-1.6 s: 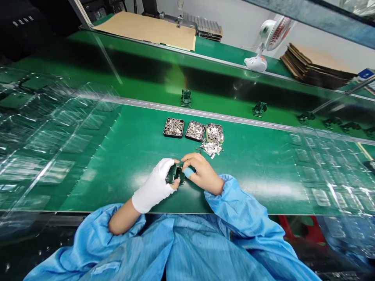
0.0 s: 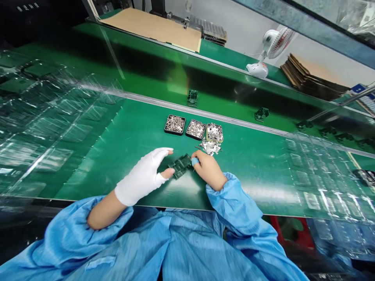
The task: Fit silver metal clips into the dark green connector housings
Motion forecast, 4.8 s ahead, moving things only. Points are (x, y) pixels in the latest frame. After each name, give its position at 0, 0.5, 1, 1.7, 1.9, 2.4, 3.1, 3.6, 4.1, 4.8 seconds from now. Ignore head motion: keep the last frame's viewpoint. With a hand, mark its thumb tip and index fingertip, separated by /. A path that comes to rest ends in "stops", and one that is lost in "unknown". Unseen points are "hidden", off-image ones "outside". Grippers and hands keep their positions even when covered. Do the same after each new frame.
dark green connector housing: (181, 165) (174, 174) (175, 181) (177, 183) (177, 185) (173, 179) (169, 173) (176, 175) (179, 174) (135, 80)
black hex key: (198, 149) (189, 164) (187, 159) (187, 160) (188, 163) (195, 162) (206, 161) stops
silver metal clip: hidden hidden hidden hidden hidden hidden (214, 153) (178, 165) (174, 162) (173, 159)
left hand: (174, 169)/(174, 154) (165, 177)/(168, 161) (166, 178)/(169, 164) (165, 178)/(170, 164) (165, 178)/(170, 164) (167, 176)/(165, 167) (172, 180)/(170, 158) (174, 165)/(172, 168) (170, 162)/(175, 160) (174, 161)/(174, 157)
right hand: (193, 162)/(189, 162) (198, 164)/(190, 167) (193, 169)/(184, 167) (194, 171)/(185, 170) (193, 173)/(184, 172) (187, 164)/(185, 163) (220, 155)/(214, 155) (186, 168)/(183, 169) (179, 165)/(176, 165) (176, 163)/(177, 158)

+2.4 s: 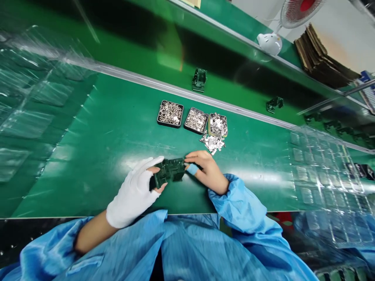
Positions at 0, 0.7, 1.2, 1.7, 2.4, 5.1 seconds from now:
dark green connector housing: (169, 172) (164, 164) (172, 166) (176, 165) (118, 48) (118, 48)
black hex key: (196, 162) (208, 160) stops
silver metal clip: hidden (216, 149) (177, 172) (171, 165) (170, 161) hidden
left hand: (163, 180)/(161, 171) (170, 185)/(167, 159) (173, 173)/(169, 174) (166, 166)/(173, 161) (171, 163)/(171, 158) outside
right hand: (187, 167)/(185, 164) (223, 151)/(216, 151) (188, 175)/(184, 177) (179, 169)/(174, 169) (174, 166)/(175, 161) (187, 166)/(176, 160)

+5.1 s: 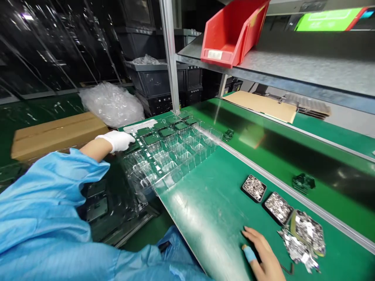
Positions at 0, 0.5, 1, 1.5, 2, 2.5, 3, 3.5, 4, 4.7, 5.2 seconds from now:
dark green connector housing: (131, 147) (134, 148) (172, 167) (242, 239) (242, 243) (241, 243) (240, 243) stops
small silver metal clips: hidden hidden hidden hidden hidden hidden (246, 181) (280, 243) (267, 267) (252, 278) (252, 274)
left hand: (130, 147)/(134, 144) (141, 151)/(134, 148) (168, 155)/(175, 154) (238, 196)/(235, 196) (244, 182)/(240, 183) (245, 183)/(240, 183) (245, 180)/(243, 183) (290, 246)/(270, 239) (274, 266)/(256, 270) (249, 274)/outside (254, 277)/(244, 280)
right hand: (251, 253)/(241, 235) (248, 248)/(241, 234) (244, 247)/(242, 226) (243, 258)/(248, 224) (242, 253)/(249, 223) (243, 253)/(248, 224) (243, 253)/(248, 224) (283, 254)/(277, 242) (276, 274)/(265, 268) outside outside

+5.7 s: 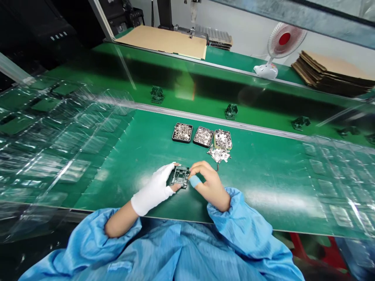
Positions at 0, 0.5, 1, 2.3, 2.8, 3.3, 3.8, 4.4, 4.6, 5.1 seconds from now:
left hand: (181, 182)/(178, 164) (185, 185)/(182, 170) (184, 189)/(183, 172) (178, 171)/(175, 155) (167, 155)/(169, 149) (168, 157)/(171, 154) (169, 158)/(172, 155) (171, 159)/(173, 157) (168, 157)/(172, 156) (175, 149)/(179, 149)
right hand: (192, 175)/(190, 178) (191, 179)/(187, 181) (190, 178)/(188, 180) (219, 145)/(215, 145) (208, 136)/(205, 137) (209, 137)/(206, 136) (212, 136)/(205, 134) (210, 136)/(205, 135) (202, 134)/(200, 136) (210, 134)/(207, 131)

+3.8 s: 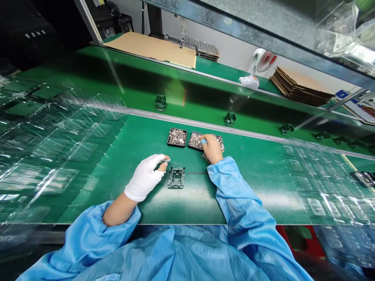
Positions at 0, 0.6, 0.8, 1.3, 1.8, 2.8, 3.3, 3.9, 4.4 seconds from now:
left hand: (166, 163)/(168, 160) (167, 164)/(169, 162) (165, 162)/(168, 161) (173, 154)/(175, 154) (175, 159)/(175, 158) (177, 167)/(172, 179) (178, 183)/(175, 163) (178, 186)/(178, 170) (182, 189)/(179, 169)
right hand: (205, 141)/(199, 139) (203, 141)/(199, 140) (196, 139)/(195, 142) (204, 139)/(201, 136) (174, 157)/(177, 155) (180, 173)/(175, 170) (194, 164)/(192, 166) (187, 176)/(185, 177) (188, 174)/(183, 174)

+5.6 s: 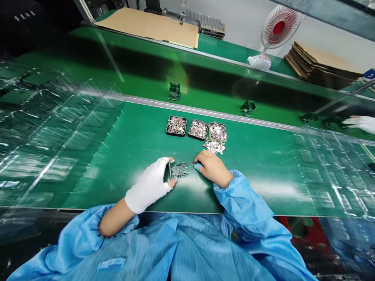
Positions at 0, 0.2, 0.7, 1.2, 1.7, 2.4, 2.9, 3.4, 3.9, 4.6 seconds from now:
dark green connector housing: (178, 170) (172, 172) (173, 173) (172, 174) (170, 171) (174, 171) (175, 178) (176, 173) stops
black hex key: (192, 163) (190, 165) (187, 165) (188, 167) (207, 160) stops
silver metal clip: hidden hidden hidden hidden hidden (225, 150) (178, 167) (180, 163) (175, 164) (175, 159)
left hand: (173, 177)/(172, 162) (169, 179)/(168, 163) (169, 182)/(168, 165) (170, 181)/(168, 165) (172, 182)/(168, 161) (175, 181)/(169, 158) (177, 166)/(170, 178) (172, 162)/(176, 157) (174, 165)/(180, 163) (176, 162)/(177, 158)
right hand: (199, 164)/(195, 164) (198, 166)/(191, 166) (194, 174)/(185, 172) (194, 178)/(186, 177) (184, 168)/(186, 169) (230, 151)/(227, 150) (184, 173)/(176, 173) (186, 163)/(183, 164) (181, 167)/(178, 167) (181, 165)/(179, 162)

